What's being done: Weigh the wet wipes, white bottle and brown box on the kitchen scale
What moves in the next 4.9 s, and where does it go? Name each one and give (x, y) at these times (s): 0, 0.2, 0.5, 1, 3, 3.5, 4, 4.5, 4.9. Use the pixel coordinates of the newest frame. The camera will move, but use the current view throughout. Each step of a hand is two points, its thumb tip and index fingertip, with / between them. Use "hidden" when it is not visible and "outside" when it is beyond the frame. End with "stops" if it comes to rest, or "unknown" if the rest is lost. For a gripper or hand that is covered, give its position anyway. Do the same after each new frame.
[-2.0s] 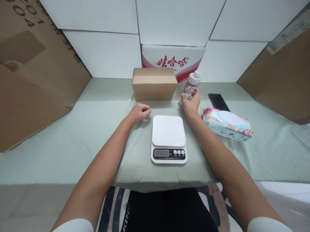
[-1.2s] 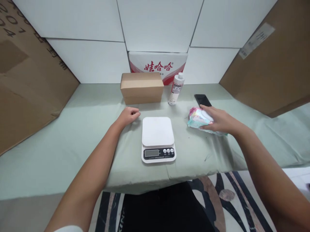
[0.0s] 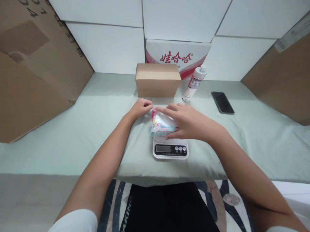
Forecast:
colorful pack of wet wipes: (172, 123) (175, 122) (176, 122) (175, 122) (214, 114) (219, 114) stops
white bottle with red label: (194, 84) (194, 84) (194, 84) (194, 84) (194, 84) (193, 82) (179, 109) stops
right hand: (166, 134)/(156, 108) (180, 124)/(178, 96) (183, 140)/(181, 110) (181, 137)/(181, 111) (199, 106)/(209, 101) (185, 84)/(193, 77) (168, 121)/(174, 110) (213, 96)/(210, 98) (197, 105)/(190, 111)

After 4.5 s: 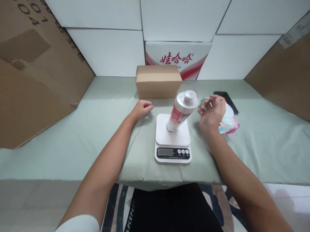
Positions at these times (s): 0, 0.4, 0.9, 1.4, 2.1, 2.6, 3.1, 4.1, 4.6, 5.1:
white bottle with red label: (181, 112) (181, 112) (201, 85) (199, 81) (204, 78) (204, 78) (204, 78) (204, 78) (199, 83) (180, 115)
small brown cardboard box: (158, 82) (158, 82) (158, 82) (158, 82) (163, 76) (181, 115) (181, 116) (157, 82) stops
left hand: (153, 107)/(144, 109) (153, 107)/(144, 109) (153, 107)/(144, 108) (145, 99)/(139, 104) (138, 95)/(133, 78) (144, 140)/(141, 122) (142, 145)/(140, 127) (145, 93)/(137, 91) (159, 103)/(155, 107) (159, 103)/(155, 108)
right hand: (216, 97)/(212, 99) (199, 107)/(192, 113) (189, 93)/(197, 87) (192, 87)/(209, 78) (186, 99)/(193, 84) (204, 141)/(218, 130) (205, 142)/(221, 127) (183, 84)/(191, 74) (188, 89)/(195, 86) (172, 129)/(178, 122)

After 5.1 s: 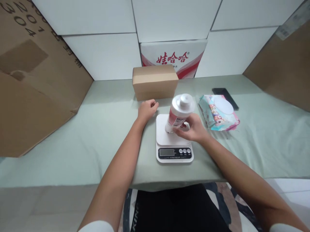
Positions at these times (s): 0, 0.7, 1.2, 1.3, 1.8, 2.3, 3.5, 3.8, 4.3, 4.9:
colorful pack of wet wipes: (219, 112) (219, 112) (219, 112) (219, 112) (219, 112) (218, 114) (170, 126) (170, 126) (175, 123) (211, 109)
white bottle with red label: (178, 115) (178, 113) (186, 100) (192, 89) (188, 81) stops
right hand: (172, 129)/(176, 122) (190, 115)/(187, 104) (176, 112)/(183, 103) (180, 101)/(189, 92) (181, 90)/(193, 81) (204, 111)/(222, 92) (177, 134)/(156, 118) (170, 140)/(155, 113) (169, 128)/(161, 104) (196, 104)/(207, 99)

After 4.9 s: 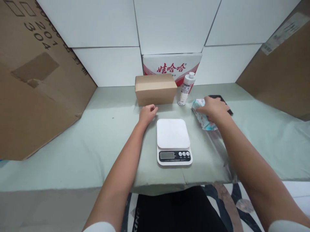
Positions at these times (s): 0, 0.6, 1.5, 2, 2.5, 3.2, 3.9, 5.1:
colorful pack of wet wipes: (206, 114) (209, 108) stops
white bottle with red label: (186, 89) (185, 87) (178, 119) (178, 119) (178, 119) (178, 119) (192, 91) (190, 85)
right hand: (194, 109)/(203, 105) (178, 94)/(183, 91) (210, 109)/(202, 110) (193, 115)/(204, 122) (192, 114)/(203, 123) (190, 116)/(202, 124) (177, 102)/(184, 93) (168, 97)/(174, 87)

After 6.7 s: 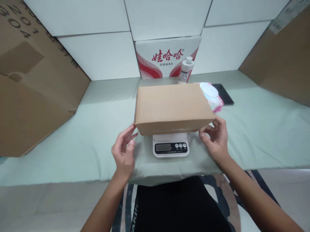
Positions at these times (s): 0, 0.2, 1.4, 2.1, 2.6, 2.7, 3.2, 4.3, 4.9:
white bottle with red label: (185, 72) (185, 72) (185, 72) (183, 76) (179, 107) (176, 108) (174, 108) (187, 82) (178, 75)
small brown cardboard box: (173, 109) (173, 109) (139, 80) stops
left hand: (133, 139)/(132, 127) (132, 139)/(131, 127) (124, 95)/(117, 89) (152, 101)/(153, 103) stops
right hand: (198, 133)/(208, 116) (198, 133)/(208, 116) (153, 86)/(159, 76) (176, 86)/(183, 80) (171, 126)/(174, 113) (171, 127)/(172, 113) (207, 98)/(210, 97) (172, 97)/(181, 90) (171, 87)/(179, 77)

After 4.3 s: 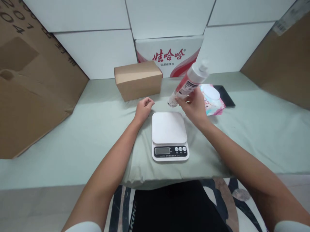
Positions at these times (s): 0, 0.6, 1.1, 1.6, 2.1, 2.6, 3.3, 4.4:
colorful pack of wet wipes: (211, 100) (211, 100) (208, 100) (190, 109) (166, 123) (167, 123) (170, 123) (200, 117)
white bottle with red label: (188, 84) (178, 76) (180, 73) stops
right hand: (173, 99)/(182, 92) (172, 88)/(180, 78) (196, 103)/(213, 86) (197, 111)/(188, 93) (177, 132)/(158, 114) (173, 136)/(161, 114) (180, 136)/(172, 110) (189, 107)/(186, 100)

